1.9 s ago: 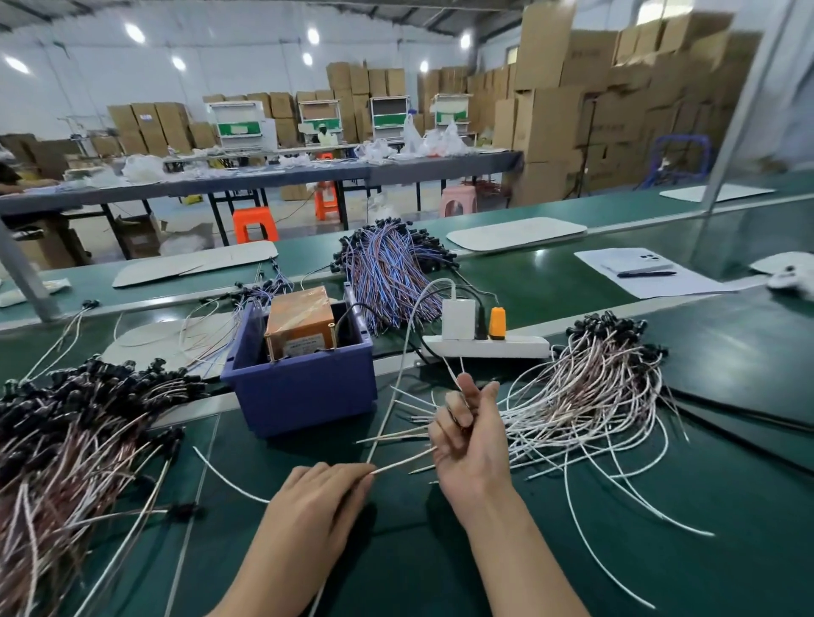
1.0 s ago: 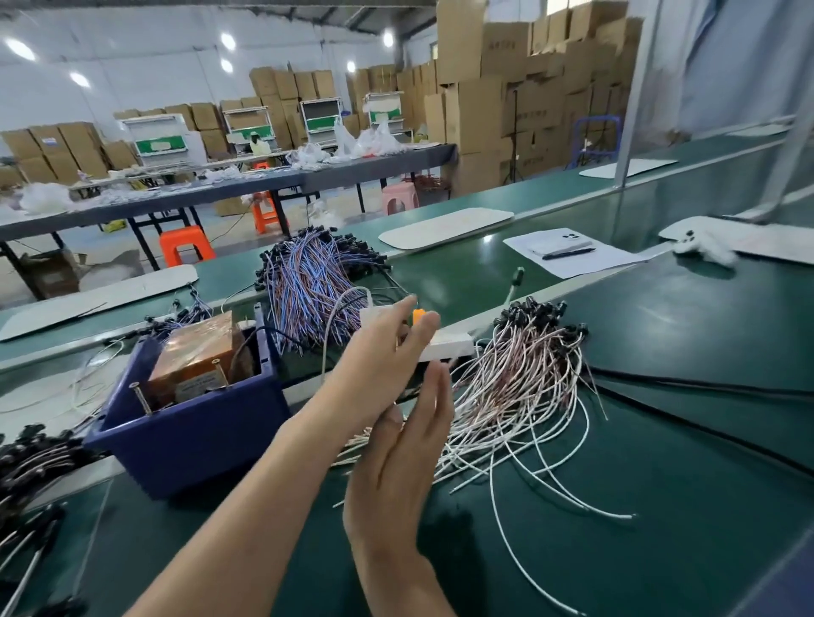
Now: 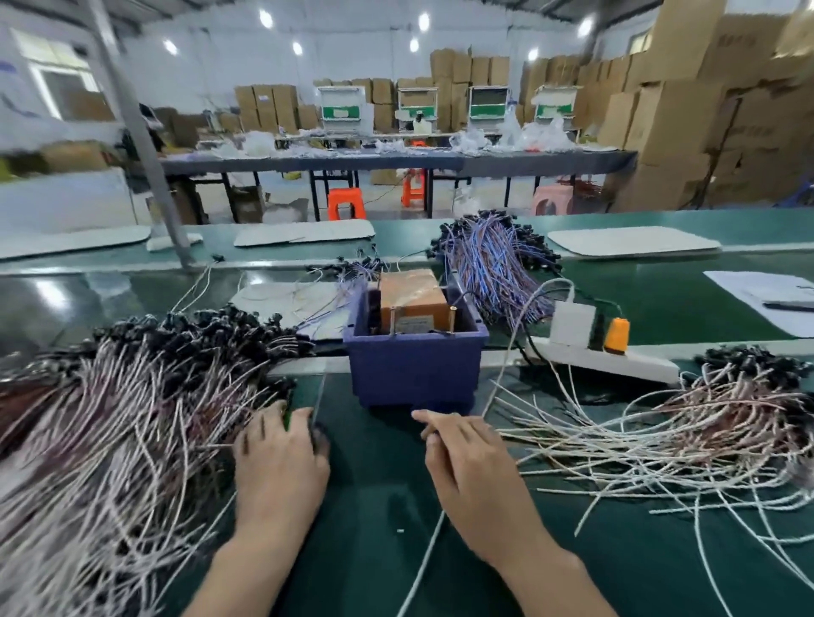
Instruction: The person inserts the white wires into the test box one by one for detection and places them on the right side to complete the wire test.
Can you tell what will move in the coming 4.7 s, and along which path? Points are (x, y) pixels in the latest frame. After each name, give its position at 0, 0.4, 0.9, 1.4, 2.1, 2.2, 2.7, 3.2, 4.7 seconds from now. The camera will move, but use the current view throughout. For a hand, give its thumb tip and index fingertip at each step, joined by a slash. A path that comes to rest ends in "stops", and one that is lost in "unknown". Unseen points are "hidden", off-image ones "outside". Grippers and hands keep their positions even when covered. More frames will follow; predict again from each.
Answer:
white and brown wire with black lamp socket: hidden hidden (485, 456) (463, 447) (422, 456) (423, 455) (417, 446) (404, 448) (426, 438)
left hand: (311, 440)/(300, 424) (298, 439)/(290, 436) (486, 497)/(497, 468) (405, 441)/(422, 419) (379, 439)/(402, 409) (392, 429)/(401, 395) (355, 385)/(385, 379) (348, 387)/(362, 394) (287, 385)/(296, 356)
right hand: (430, 435)/(411, 410) (437, 439)/(416, 412) (489, 390)/(458, 411) (544, 381)/(544, 408) (411, 442)/(395, 439) (415, 437)/(399, 436) (406, 448)/(400, 454) (401, 454)/(404, 456) (512, 359)/(505, 346)

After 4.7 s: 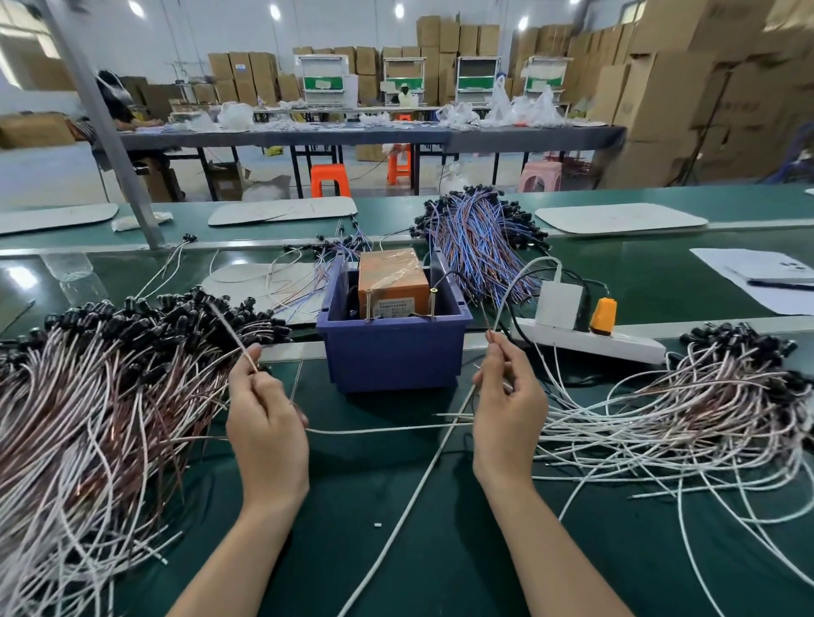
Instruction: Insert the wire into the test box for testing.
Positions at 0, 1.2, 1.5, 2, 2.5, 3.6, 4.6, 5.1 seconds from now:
white and brown wire with black lamp socket: (407, 427) (397, 454) (394, 456) (394, 456) (393, 458) (423, 458) (458, 438) (465, 427)
left hand: (258, 374)/(267, 343) (321, 372)/(332, 352) (326, 371)/(330, 369) (330, 373)/(336, 374) (333, 372)/(339, 375) (401, 413)/(404, 363) (440, 441)/(435, 440) (425, 432)/(426, 429)
right hand: (497, 343)/(490, 330) (451, 358)/(450, 357) (449, 357)/(449, 358) (446, 359)/(448, 359) (445, 363)/(444, 361) (441, 362)/(429, 368) (521, 344)/(489, 349) (561, 350)/(533, 346)

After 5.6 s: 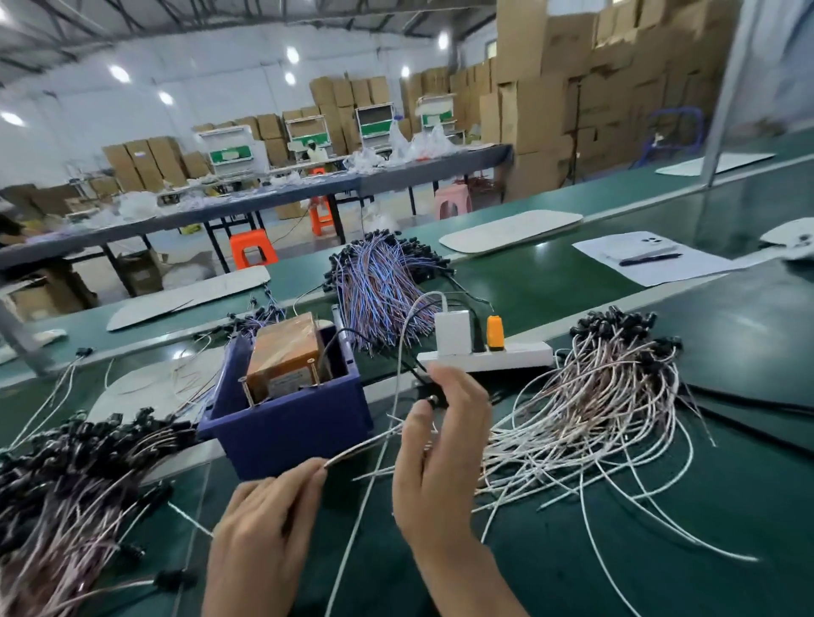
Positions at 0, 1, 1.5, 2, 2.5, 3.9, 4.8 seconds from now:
white and brown wire with black lamp socket: (95, 593) hidden hidden (122, 576) outside (290, 477) (308, 533)
left hand: (317, 477)/(319, 465) (211, 488)/(217, 481) (105, 568)/(145, 506) (154, 544)/(174, 523) (334, 530)/(337, 508) (232, 494)/(250, 493) (161, 483)/(168, 524)
right hand: (423, 400)/(431, 363) (354, 445)/(333, 425) (319, 492)/(292, 485) (322, 491)/(295, 487) (315, 446)/(285, 507) (292, 491)/(276, 486) (329, 453)/(314, 439)

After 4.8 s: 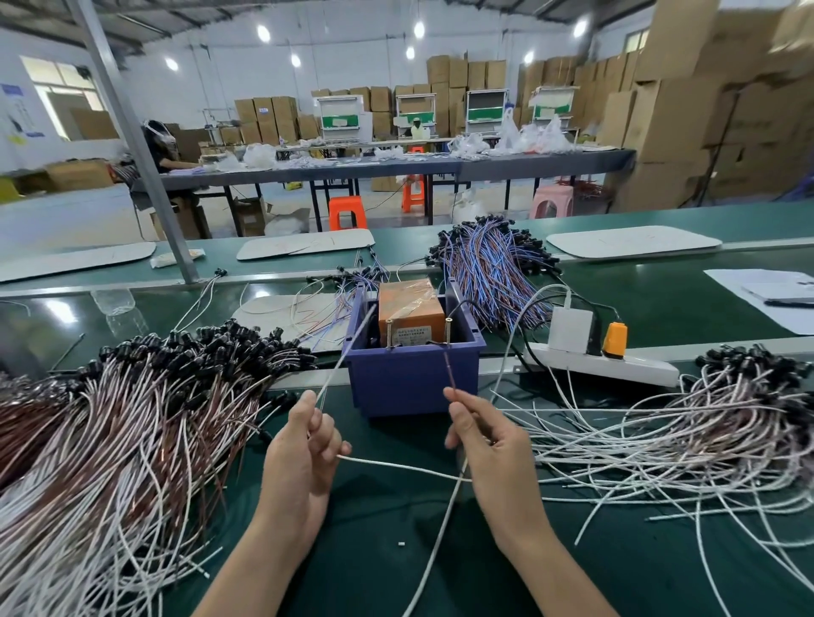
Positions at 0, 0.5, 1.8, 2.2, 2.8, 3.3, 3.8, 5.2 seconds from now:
left hand: (312, 390)/(313, 425) (318, 400)/(309, 440) (321, 395)/(308, 433) (324, 396)/(310, 433) (325, 395)/(311, 433) (324, 394)/(309, 432) (295, 405)/(308, 408) (299, 406)/(313, 408)
right hand: (456, 405)/(443, 390) (480, 392)/(477, 386) (473, 380)/(468, 377) (471, 382)/(466, 378) (469, 383)/(464, 381) (469, 383)/(464, 380) (472, 378)/(456, 382) (511, 378)/(458, 397)

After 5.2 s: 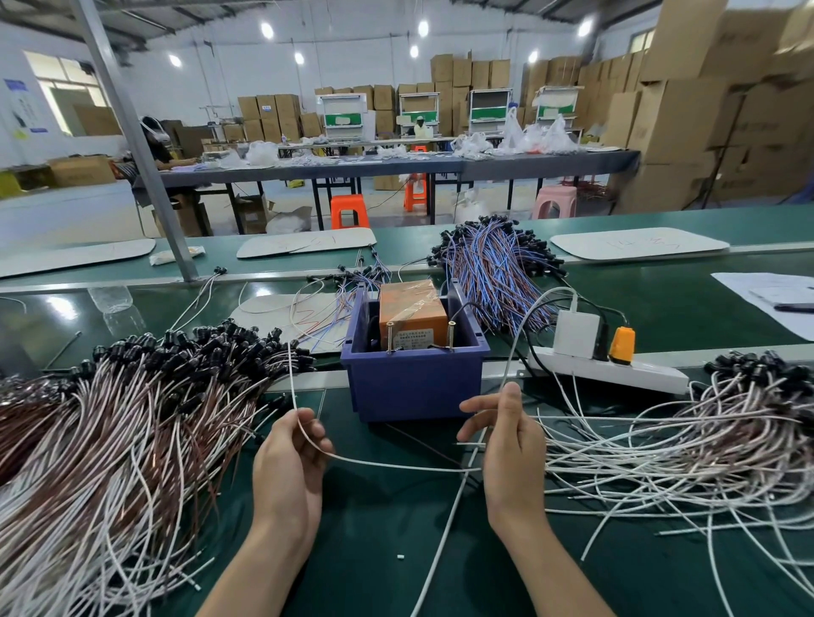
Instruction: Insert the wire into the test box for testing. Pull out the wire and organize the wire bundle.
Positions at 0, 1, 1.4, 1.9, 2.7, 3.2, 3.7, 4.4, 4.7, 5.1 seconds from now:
white and brown wire with black lamp socket: (420, 468) (420, 469) (423, 454) (459, 455) (485, 457) (523, 364) hidden hidden hidden hidden
left hand: (297, 410)/(311, 413) (298, 407)/(311, 412) (291, 410)/(306, 412) (411, 444)/(409, 431) (432, 458)/(431, 470) (483, 386)/(506, 390) (559, 373)/(581, 368) (301, 442)/(295, 433) (289, 436)/(275, 428) (287, 445)/(271, 444)
right hand: (516, 385)/(461, 404) (516, 385)/(461, 405) (536, 384)/(486, 403) (545, 384)/(544, 413) (591, 384)/(569, 400) (558, 399)/(576, 356) (578, 393)/(598, 350) (442, 437)/(419, 425) (449, 442)/(425, 431) (451, 438)/(426, 431)

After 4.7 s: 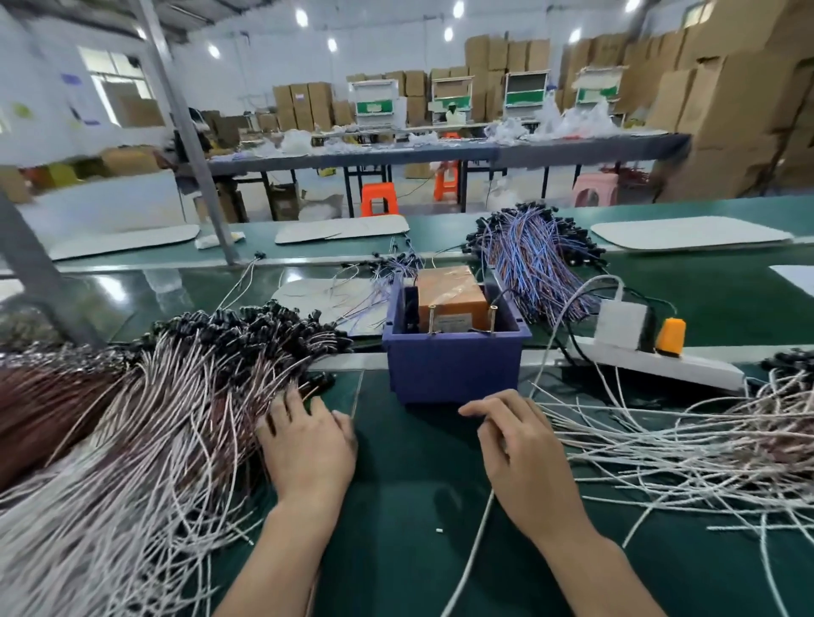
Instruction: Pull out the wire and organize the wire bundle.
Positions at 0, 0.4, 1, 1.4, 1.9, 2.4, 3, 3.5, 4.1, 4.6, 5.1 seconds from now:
white and brown wire with black lamp socket: hidden hidden hidden hidden (304, 409) (438, 454) (519, 459) (496, 434) (445, 422) (485, 396) (459, 425)
left hand: (331, 411)/(316, 404) (328, 420)/(312, 419) (330, 417)/(320, 411) (327, 398)/(321, 390) (383, 392)/(377, 354) (515, 472)/(526, 437) (499, 469)/(496, 462) (446, 423)/(443, 424) (433, 414)/(429, 404) (437, 430)/(433, 424) (429, 415)/(427, 434)
right hand: (487, 424)/(464, 412) (490, 420)/(465, 413) (490, 419)/(465, 411) (496, 413)/(470, 406) (488, 399)/(470, 384) (524, 368)/(493, 391) (613, 368)/(599, 368) (584, 370)/(570, 373) (441, 428)/(432, 410) (488, 396)/(472, 402) (459, 405)/(442, 410)

